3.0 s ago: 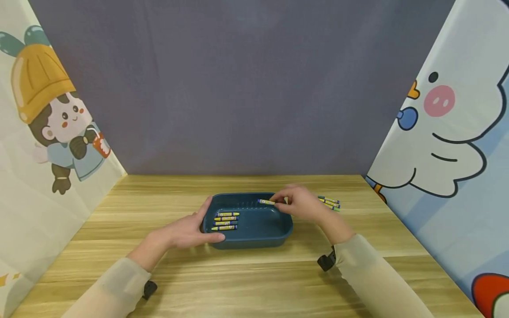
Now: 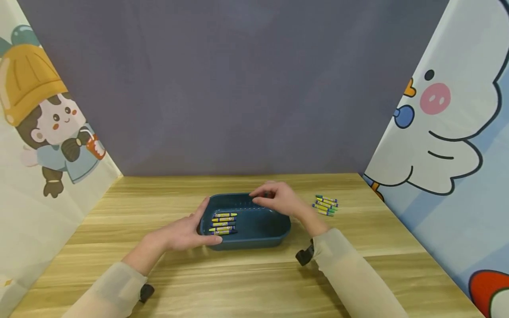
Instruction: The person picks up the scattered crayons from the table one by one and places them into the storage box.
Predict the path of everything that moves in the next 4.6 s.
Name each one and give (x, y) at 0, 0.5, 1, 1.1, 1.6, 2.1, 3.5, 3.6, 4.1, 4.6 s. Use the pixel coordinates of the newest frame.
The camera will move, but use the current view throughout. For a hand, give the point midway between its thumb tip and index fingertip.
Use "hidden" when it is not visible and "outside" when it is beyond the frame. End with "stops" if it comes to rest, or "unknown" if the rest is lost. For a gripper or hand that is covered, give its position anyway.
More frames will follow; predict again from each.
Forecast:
teal crayon with yellow wrapper: (325, 198) (325, 198) (326, 198) (326, 198) (327, 198) (327, 190) (220, 201) (220, 203) (222, 214) (224, 215)
right hand: (255, 200) (322, 191) (335, 199) (335, 199) (335, 200) (334, 191) (227, 201) (226, 203) (227, 214) (227, 216)

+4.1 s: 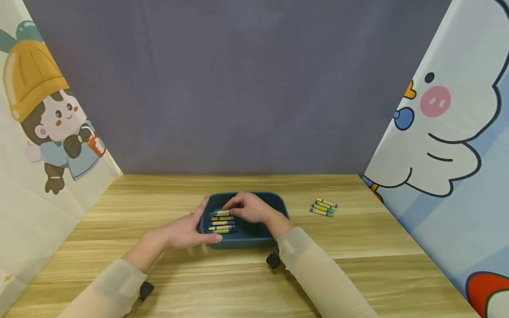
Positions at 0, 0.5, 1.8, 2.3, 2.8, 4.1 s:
right hand: (227, 213) (227, 215) (231, 217) (232, 214) (233, 214) (332, 200)

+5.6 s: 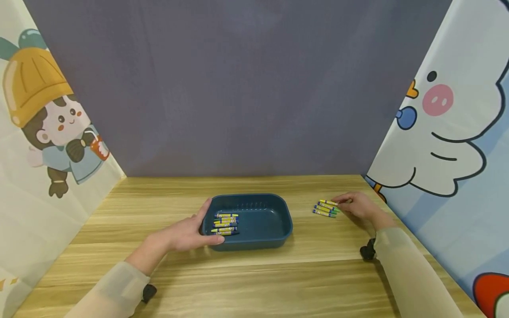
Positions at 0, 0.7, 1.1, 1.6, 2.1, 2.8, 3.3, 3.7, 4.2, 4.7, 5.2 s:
yellow crayon with yellow wrapper: (329, 202) (304, 189) (266, 196) (227, 209) (225, 220) (225, 226) stops
right hand: (338, 204) (313, 191) (275, 197) (235, 210) (231, 222) (232, 227) (234, 228) (232, 228) (234, 215) (284, 197) (331, 204)

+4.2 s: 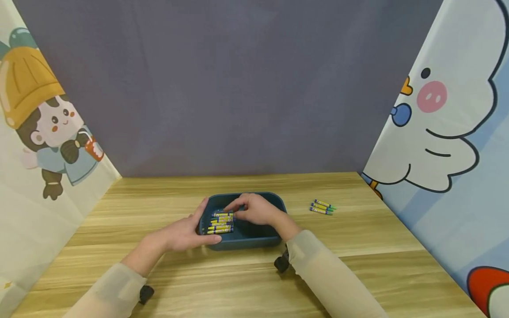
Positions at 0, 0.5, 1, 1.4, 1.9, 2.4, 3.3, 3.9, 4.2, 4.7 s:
green crayon with yellow wrapper: (324, 204) (324, 204) (324, 204) (324, 204) (324, 203) (325, 201) (298, 190) (248, 206) (230, 217) (224, 229)
right hand: (231, 214) (281, 195) (327, 202) (332, 205) (331, 205) (331, 204) (303, 193) (254, 208) (237, 218) (229, 231)

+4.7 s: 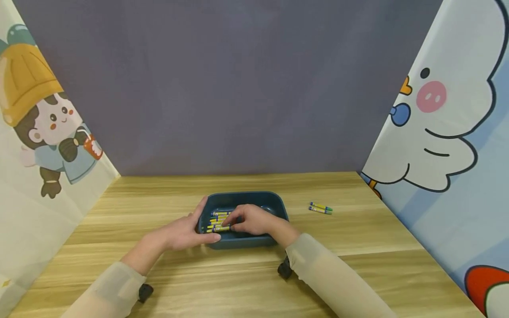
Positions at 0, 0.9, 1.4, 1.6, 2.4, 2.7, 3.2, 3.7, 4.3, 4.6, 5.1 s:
dark green crayon with yellow wrapper: (321, 206) (321, 206) (321, 206) (321, 206) (321, 206) (321, 206) (321, 204) (317, 197) (290, 192) (272, 193) (243, 202)
right hand: (228, 229) (227, 228) (254, 201) (277, 194) (327, 207) (327, 208) (327, 206) (323, 199) (296, 194) (278, 195) (248, 203)

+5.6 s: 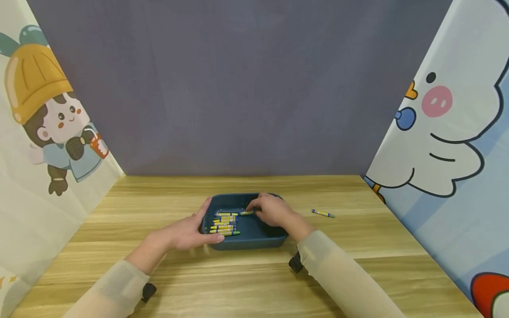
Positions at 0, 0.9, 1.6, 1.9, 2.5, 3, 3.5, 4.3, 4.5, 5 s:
gray-green crayon with yellow wrapper: (323, 213) (323, 213) (323, 213) (323, 213) (322, 212) (323, 213) (323, 213) (294, 198) (282, 198) (254, 205)
right hand: (252, 214) (253, 215) (264, 200) (289, 197) (323, 213) (329, 216) (328, 214) (300, 200) (289, 200) (260, 207)

